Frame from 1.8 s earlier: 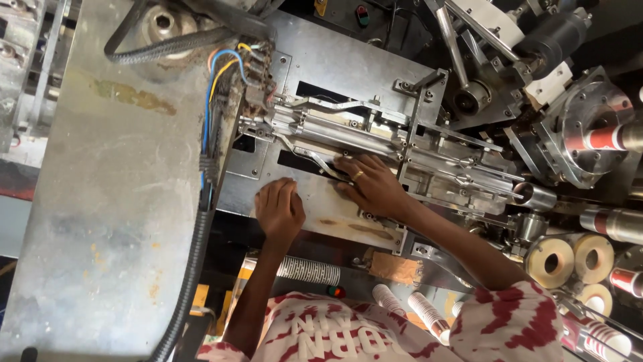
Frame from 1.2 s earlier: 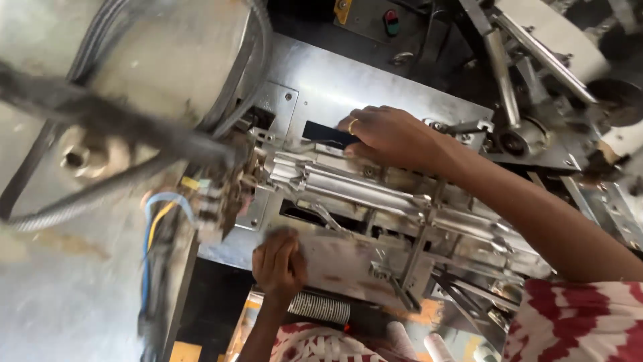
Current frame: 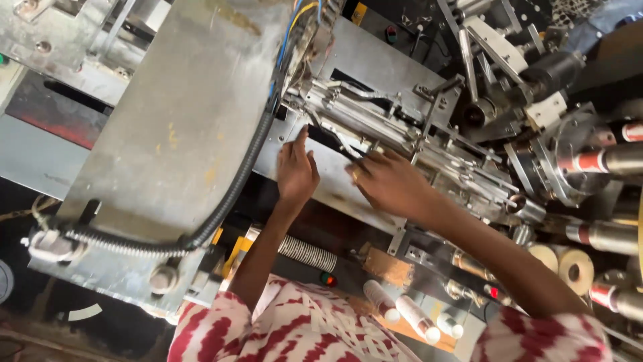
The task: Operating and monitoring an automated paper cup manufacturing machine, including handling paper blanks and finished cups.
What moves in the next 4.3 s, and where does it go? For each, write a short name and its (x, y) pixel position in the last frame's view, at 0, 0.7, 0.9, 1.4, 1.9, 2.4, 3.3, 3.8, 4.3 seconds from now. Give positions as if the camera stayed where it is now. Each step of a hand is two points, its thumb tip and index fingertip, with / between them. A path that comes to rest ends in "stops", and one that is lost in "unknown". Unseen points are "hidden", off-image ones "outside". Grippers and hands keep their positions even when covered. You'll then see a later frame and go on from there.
left hand: (313, 153)/(305, 128) (292, 161)/(284, 146) (289, 163)/(277, 149) (317, 101)/(318, 87) (312, 119)/(316, 93) (306, 104)/(305, 96) (308, 98)/(301, 95) (308, 95)/(302, 93) (295, 102)/(288, 105)
right hand: (353, 189)/(348, 165) (308, 129)/(318, 103) (307, 134)/(310, 115) (299, 155)/(304, 153) (295, 150)/(299, 149) (297, 152)/(303, 153) (309, 157)/(306, 137) (311, 155)/(307, 131) (312, 156)/(309, 130)

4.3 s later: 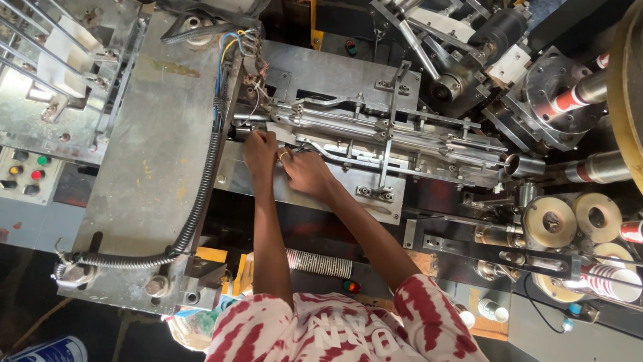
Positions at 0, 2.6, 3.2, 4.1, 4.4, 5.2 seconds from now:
left hand: (273, 136)/(269, 140) (340, 287)/(336, 277) (362, 301)/(360, 285) (356, 290)/(360, 265) (355, 289)/(356, 268) (353, 296)/(356, 275)
right hand: (295, 176)/(286, 154) outside outside (618, 346)/(619, 343) (610, 352)/(611, 350) (481, 319)/(482, 312)

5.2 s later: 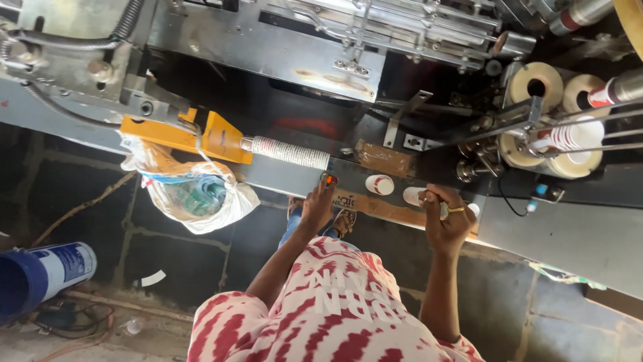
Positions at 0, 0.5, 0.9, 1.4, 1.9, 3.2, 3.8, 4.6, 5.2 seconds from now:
stack of red and white paper cups: (379, 185) (379, 185) (390, 187) (390, 168) (372, 150) (358, 144) (362, 134) (367, 126) (367, 126)
tall stack of red and white paper cups: (415, 196) (415, 196) (415, 196) (415, 196) (415, 196) (415, 196) (415, 196) (430, 181) (450, 161)
left hand: (329, 203)/(333, 183) (330, 203)/(331, 184) (393, 198)/(407, 181) (370, 192)/(368, 158) (363, 168)/(361, 134) (351, 162)/(342, 128) (382, 148)/(381, 129) (421, 197)/(440, 176) (413, 192)/(415, 159)
right hand: (430, 192)/(431, 186) (424, 198)/(424, 185) (380, 193)/(392, 180) (408, 171)/(420, 132) (379, 145)/(403, 109) (366, 143)/(372, 104) (371, 161)/(382, 147) (417, 191)/(437, 183) (434, 174)/(467, 142)

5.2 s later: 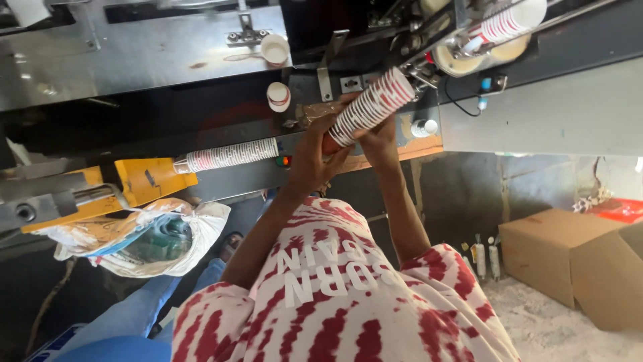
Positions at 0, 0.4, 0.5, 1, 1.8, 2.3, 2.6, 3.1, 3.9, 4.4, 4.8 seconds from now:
tall stack of red and white paper cups: (368, 109) (263, 99) (245, 70) (123, 169) (210, 142) (223, 51) (192, 76) (196, 131) (179, 175) (188, 178) (149, 199)
left hand: (349, 154)/(335, 122) (297, 141)/(267, 120) (285, 146)/(254, 124) (292, 137)/(252, 114) (304, 134)/(287, 108) (275, 137)/(247, 114) (275, 133)/(243, 111) (307, 134)/(284, 104) (282, 132)/(308, 106) (273, 134)/(292, 100) (253, 138)/(269, 104)
right hand: (359, 132)/(375, 81) (305, 102)/(312, 70) (289, 70)/(299, 37) (284, 139)/(275, 87) (309, 135)/(310, 75) (276, 50)/(293, 9) (283, 81)/(288, 43) (323, 117)/(318, 57) (314, 109)/(300, 87) (321, 90)/(313, 78) (280, 40)/(279, 35)

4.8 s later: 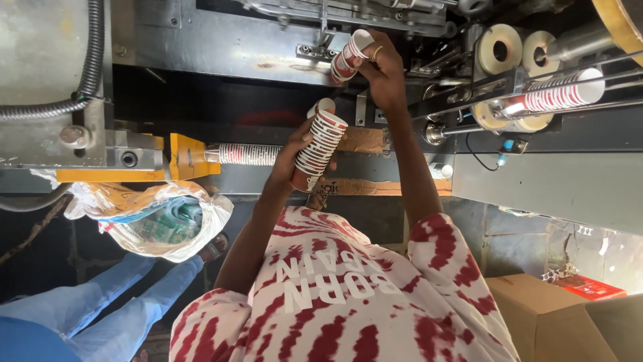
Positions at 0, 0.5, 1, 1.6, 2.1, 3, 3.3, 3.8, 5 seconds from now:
tall stack of red and white paper cups: (318, 150) (322, 143) (322, 152) (329, 138) (321, 145) (323, 142) (323, 145) (317, 154) (337, 154)
left hand: (309, 136)/(329, 111) (309, 130)/(337, 121) (314, 133)/(342, 123) (323, 128)/(340, 103) (315, 131)/(333, 107) (312, 131)/(336, 122) (312, 133)/(337, 126) (311, 133)/(336, 126) (341, 150)/(349, 113)
right hand: (355, 59)/(356, 55) (350, 121)/(342, 111) (382, 68)/(379, 60) (363, 104)/(353, 102) (360, 63)/(360, 52) (345, 136)/(345, 129) (346, 138)/(345, 129) (379, 73)/(384, 70) (366, 158)/(364, 124)

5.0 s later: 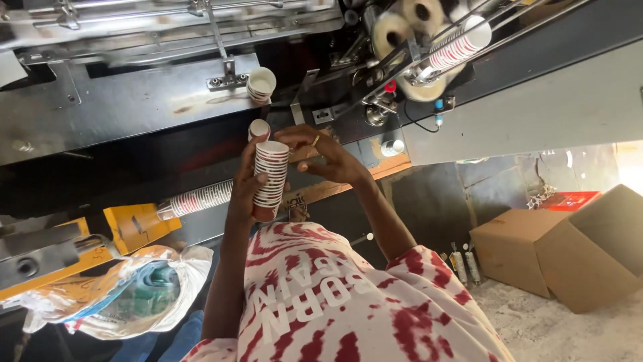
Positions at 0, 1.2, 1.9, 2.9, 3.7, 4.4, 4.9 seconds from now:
tall stack of red and white paper cups: (269, 179) (264, 194) (261, 192) (264, 185) (257, 199) stops
stack of red and white paper cups: (455, 46) (455, 46) (455, 46) (455, 46) (415, 118) (388, 166) (398, 154)
left hand: (269, 175)/(265, 136) (259, 185)/(260, 152) (255, 186)/(258, 151) (256, 177)/(261, 143) (246, 190)/(251, 158) (248, 186)/(252, 157) (252, 190)/(255, 161)
right hand: (295, 172)/(280, 142) (429, 65)/(461, 28) (596, 127)/(632, 152) (637, 135)/outside (491, 26)/(518, 9) (385, 181)/(393, 159) (380, 155)/(382, 151)

